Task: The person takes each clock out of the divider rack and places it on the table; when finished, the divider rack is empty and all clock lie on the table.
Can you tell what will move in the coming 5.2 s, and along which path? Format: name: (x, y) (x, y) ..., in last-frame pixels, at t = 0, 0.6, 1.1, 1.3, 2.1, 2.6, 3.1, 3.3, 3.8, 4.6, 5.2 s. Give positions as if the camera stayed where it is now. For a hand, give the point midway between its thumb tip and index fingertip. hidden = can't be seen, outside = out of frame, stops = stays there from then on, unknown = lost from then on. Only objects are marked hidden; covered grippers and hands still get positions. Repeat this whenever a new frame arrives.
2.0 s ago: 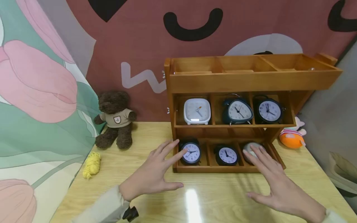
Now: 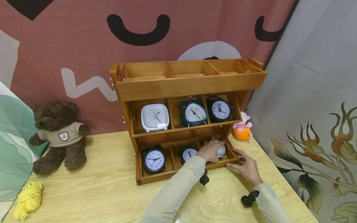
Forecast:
pale blue round clock with gold stand: (220, 150) (222, 145) (234, 180) (232, 184) (229, 183) (228, 182) (224, 181) stops
left hand: (223, 151) (227, 148) (239, 185) (237, 189) (234, 186) (236, 184) (212, 157) (202, 152) (194, 155) stops

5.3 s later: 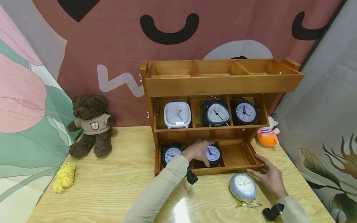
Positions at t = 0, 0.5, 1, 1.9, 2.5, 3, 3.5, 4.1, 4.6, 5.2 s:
black twin-bell alarm clock: (212, 154) (218, 158) (219, 190) (220, 197) (220, 197) (218, 195) stops
left hand: (214, 155) (220, 160) (221, 191) (220, 198) (225, 197) (207, 166) (183, 154) (181, 157) (182, 157) (185, 156)

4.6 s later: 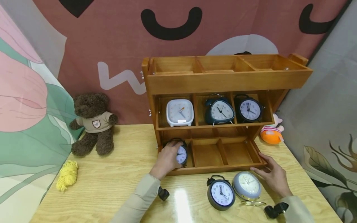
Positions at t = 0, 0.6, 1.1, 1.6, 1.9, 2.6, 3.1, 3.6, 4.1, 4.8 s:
black twin-bell alarm clock: (179, 154) (181, 154) (193, 185) (193, 195) (194, 194) (193, 196) (190, 197) stops
left hand: (185, 155) (187, 154) (199, 184) (199, 195) (199, 195) (199, 197) (192, 174) (185, 124) (186, 112) (184, 111)

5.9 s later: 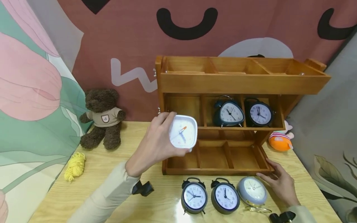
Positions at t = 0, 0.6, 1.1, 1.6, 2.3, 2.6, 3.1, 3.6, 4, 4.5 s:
white square clock: (183, 132) (166, 191) (164, 193) (167, 191) (164, 192) (165, 191) (166, 195) stops
left hand: (183, 133) (167, 189) (165, 192) (168, 190) (166, 190) (166, 190) (174, 169) (204, 128) (229, 121) (237, 111)

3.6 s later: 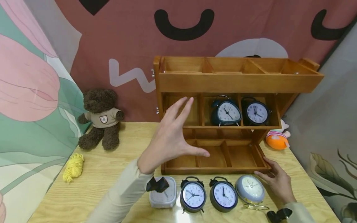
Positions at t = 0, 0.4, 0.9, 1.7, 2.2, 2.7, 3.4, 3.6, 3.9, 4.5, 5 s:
teal triangular alarm clock: (228, 113) (228, 113) (229, 113) (229, 112) (228, 115) (189, 142) (127, 185) (128, 188) (129, 190) (130, 189) (127, 188)
left hand: (202, 127) (226, 120) (234, 110) (233, 111) (232, 115) (194, 144) (133, 185) (133, 189) (133, 191) (135, 184) (150, 155)

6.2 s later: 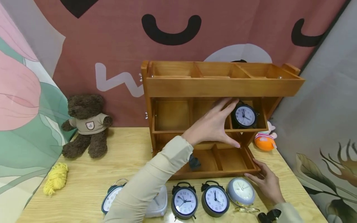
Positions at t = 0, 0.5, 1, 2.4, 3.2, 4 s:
black round alarm clock: (244, 116) (245, 116) (247, 117) (254, 132) (153, 161) (127, 161)
left hand: (242, 122) (248, 114) (249, 115) (253, 133) (153, 162) (127, 161)

